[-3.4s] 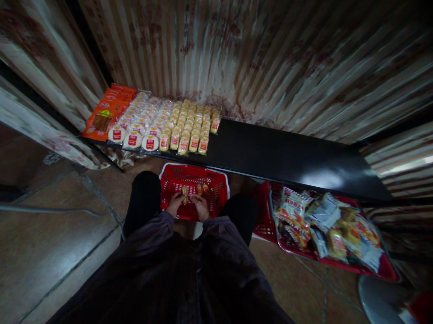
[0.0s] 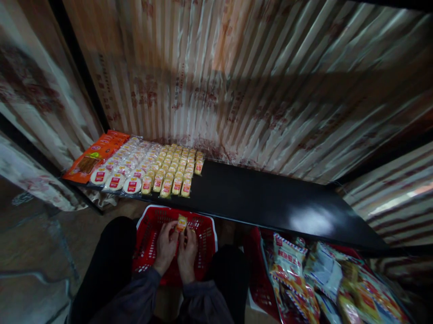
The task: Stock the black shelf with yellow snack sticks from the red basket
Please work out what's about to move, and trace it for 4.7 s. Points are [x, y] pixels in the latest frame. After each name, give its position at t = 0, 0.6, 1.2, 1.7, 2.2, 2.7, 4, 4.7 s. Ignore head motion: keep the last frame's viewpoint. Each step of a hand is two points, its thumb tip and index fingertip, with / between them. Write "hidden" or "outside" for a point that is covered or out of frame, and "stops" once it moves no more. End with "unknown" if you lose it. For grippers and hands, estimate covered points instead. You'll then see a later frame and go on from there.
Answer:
yellow wrapped snack stick with red label: [181, 224] [196, 210] [204, 188] [205, 178] [203, 175] [200, 172] [199, 170] [198, 169]
left hand: [177, 229]/[178, 224] [191, 218]/[194, 209] [202, 199]/[203, 190] [206, 188]/[205, 181] [210, 185]/[209, 174] unknown
right hand: [183, 232]/[183, 225] [196, 219]/[199, 212] [205, 196]/[207, 190] [207, 185]/[208, 179] [205, 181]/[206, 175] [203, 179]/[203, 173] [210, 164]/[204, 161] [205, 161]/[200, 160]

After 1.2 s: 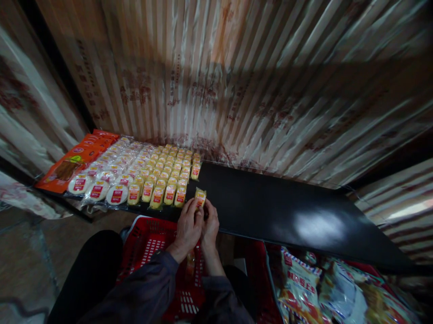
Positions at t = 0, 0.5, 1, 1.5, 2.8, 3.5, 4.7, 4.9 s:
yellow wrapped snack stick with red label: [200, 199] [201, 186] [199, 181] [196, 178] [195, 175] stops
left hand: [198, 212]/[199, 199] [203, 198]/[202, 189] [207, 193]/[206, 180] unknown
right hand: [202, 208]/[204, 200] [204, 194]/[205, 186] [201, 189]/[203, 181] [200, 186]/[200, 178] [208, 168]/[202, 164] [202, 165]/[197, 163] [205, 158]/[199, 158] [203, 159]/[196, 157]

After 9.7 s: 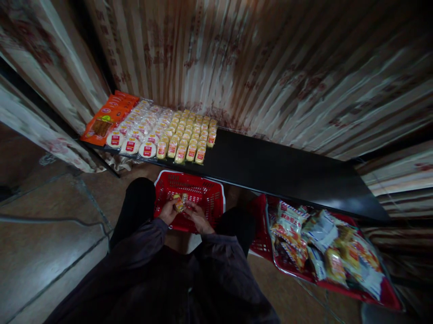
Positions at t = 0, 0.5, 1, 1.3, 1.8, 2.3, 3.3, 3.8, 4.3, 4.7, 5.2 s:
left hand: [179, 200]/[179, 195] [180, 201]/[179, 199] [184, 204]/[186, 205] [183, 205]/[186, 206] [184, 204]/[183, 205] [182, 207]/[182, 201] [185, 206]/[181, 203] [184, 205]/[182, 205] [176, 205]/[179, 204] stops
right hand: [183, 208]/[185, 203] [189, 203]/[191, 200] [192, 201]/[192, 200] [188, 204]/[190, 201] stops

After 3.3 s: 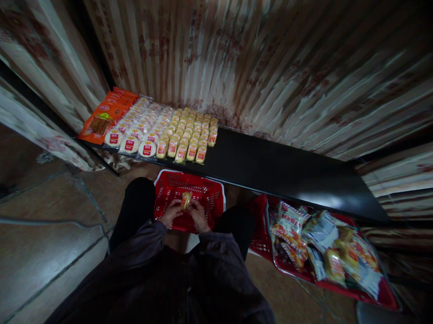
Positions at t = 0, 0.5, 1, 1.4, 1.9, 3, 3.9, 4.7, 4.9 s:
yellow wrapped snack stick with red label: [186, 201] [184, 201] [181, 201] [180, 202] [182, 202] [192, 194] [207, 184] [218, 165] [218, 159]
left hand: [185, 206]/[181, 203] [184, 205]/[182, 205] [176, 204]/[178, 203] [176, 204]/[180, 203] [181, 202]/[179, 200] [189, 198]/[189, 196] [199, 186]/[204, 186] [209, 173]/[216, 167] [212, 170]/[217, 162]
right hand: [186, 205]/[188, 201] [187, 203]/[188, 202] [187, 202]/[186, 200] [186, 203]/[185, 200] [185, 203]/[185, 203] [195, 198]/[194, 194] [209, 192]/[210, 185] [220, 170]/[220, 166] [221, 164]/[221, 160]

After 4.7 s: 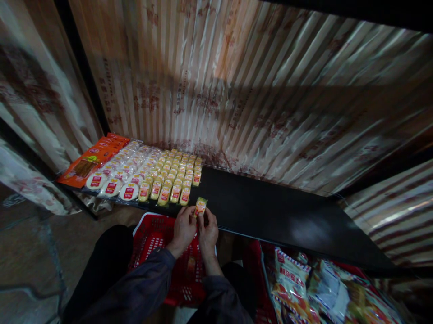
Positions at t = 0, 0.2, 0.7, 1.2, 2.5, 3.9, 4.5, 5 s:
yellow wrapped snack stick with red label: [200, 207] [201, 201] [200, 193] [198, 190] [196, 185] stops
left hand: [191, 217]/[198, 209] [194, 214]/[200, 204] [199, 210]/[202, 199] [200, 207]/[201, 197] [201, 201]/[199, 190] [196, 209]/[200, 198] [194, 211]/[200, 199] [191, 205]/[196, 193]
right hand: [202, 213]/[203, 208] [203, 207]/[204, 202] [202, 199]/[205, 193] [201, 194]/[204, 189] [200, 188]/[199, 189] [211, 187]/[205, 185] [211, 188]/[208, 184] [208, 172]/[206, 171]

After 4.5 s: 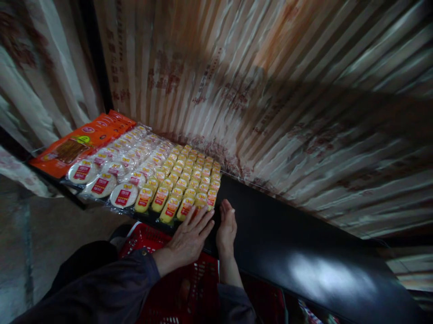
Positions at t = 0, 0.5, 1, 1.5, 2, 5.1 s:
left hand: [206, 239]/[216, 222] [203, 230]/[213, 213] [202, 227]/[212, 210] [204, 227]/[211, 210] [203, 227]/[212, 211] [169, 253]/[169, 257]
right hand: [233, 210]/[226, 200] [230, 186]/[225, 181] [229, 183]/[225, 179] [228, 178]/[223, 175] [230, 181]/[223, 176] [166, 253]/[164, 250]

